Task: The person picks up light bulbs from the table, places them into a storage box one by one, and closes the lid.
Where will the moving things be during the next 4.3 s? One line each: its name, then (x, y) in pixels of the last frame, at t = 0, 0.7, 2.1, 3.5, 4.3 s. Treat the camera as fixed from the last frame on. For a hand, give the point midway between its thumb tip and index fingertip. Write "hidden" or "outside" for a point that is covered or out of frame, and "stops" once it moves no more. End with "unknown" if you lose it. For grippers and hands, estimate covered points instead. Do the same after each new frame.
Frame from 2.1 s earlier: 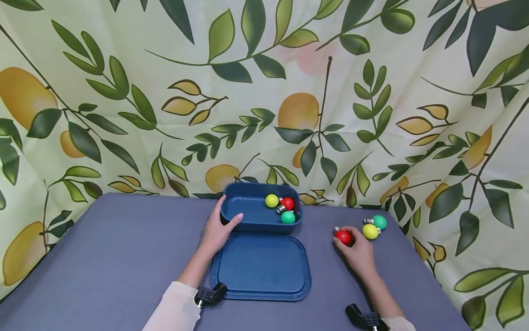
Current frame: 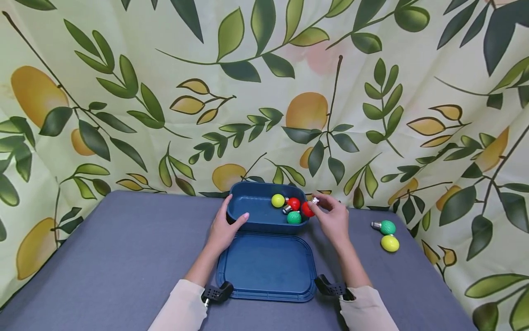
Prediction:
red light bulb: (308, 209) (283, 206) (277, 216) stops
right hand: (315, 200) (286, 200) (301, 203) (379, 224) (390, 240)

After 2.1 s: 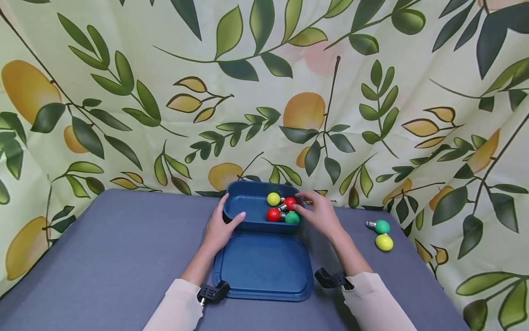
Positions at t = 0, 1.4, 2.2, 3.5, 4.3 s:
yellow light bulb: (384, 242) (384, 242) (385, 242) (370, 242) (370, 242)
right hand: (298, 202) (374, 223) (385, 239) (371, 235) (371, 232)

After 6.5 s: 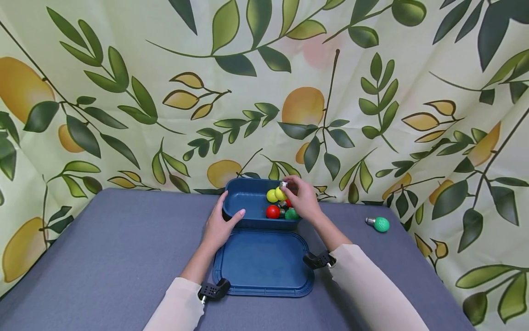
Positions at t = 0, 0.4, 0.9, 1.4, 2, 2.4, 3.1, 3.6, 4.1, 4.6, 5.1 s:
yellow light bulb: (281, 193) (269, 197) (268, 203) (268, 206) (256, 204) stops
green light bulb: (380, 224) (380, 224) (380, 224) (380, 224) (380, 224) (380, 224) (378, 223) (377, 221) (375, 223) (378, 223) (362, 218)
right hand: (284, 185) (270, 191) (267, 197) (267, 197) (289, 198) (322, 201) (366, 212) (375, 220) (376, 221) (377, 219) (362, 210)

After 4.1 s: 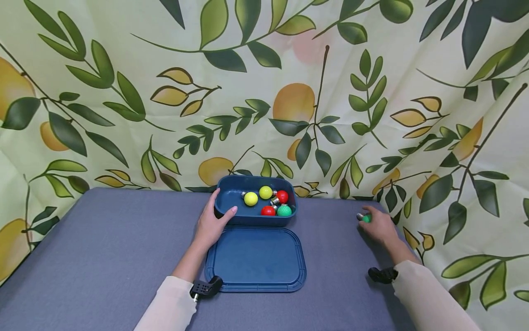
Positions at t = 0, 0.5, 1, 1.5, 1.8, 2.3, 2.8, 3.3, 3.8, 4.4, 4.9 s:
green light bulb: (365, 218) (368, 218) (352, 213) (325, 202) (310, 197) (283, 197) (274, 197) (267, 200) stops
right hand: (367, 216) (367, 214) (353, 205) (331, 195) (315, 191) (288, 192) (277, 191) (271, 194) (269, 197) (289, 207) (301, 231)

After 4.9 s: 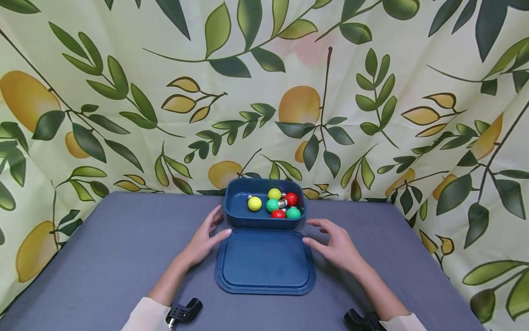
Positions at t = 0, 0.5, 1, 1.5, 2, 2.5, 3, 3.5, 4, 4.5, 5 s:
blue storage box lid: (265, 261) (265, 262) (265, 262) (269, 253) (269, 252) (274, 234) (276, 195) (281, 185) (281, 180) (274, 184) (268, 204)
left hand: (227, 219) (229, 256) (230, 264) (229, 252) (224, 243) (209, 223) (204, 186) (208, 174) (235, 181) (237, 178) (241, 195)
right hand: (309, 233) (310, 260) (308, 268) (314, 251) (319, 247) (338, 223) (341, 185) (349, 183) (343, 177) (318, 180) (301, 198)

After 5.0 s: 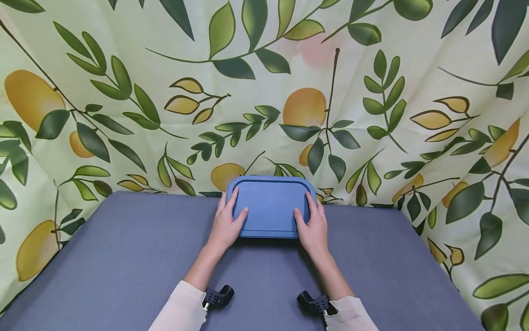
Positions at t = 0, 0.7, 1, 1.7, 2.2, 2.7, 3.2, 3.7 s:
left hand: (243, 198) (246, 202) (245, 200) (246, 194) (244, 192) (238, 191) (250, 192) (256, 194)
right hand: (304, 201) (301, 207) (299, 204) (299, 200) (298, 200) (298, 199) (292, 197) (284, 196)

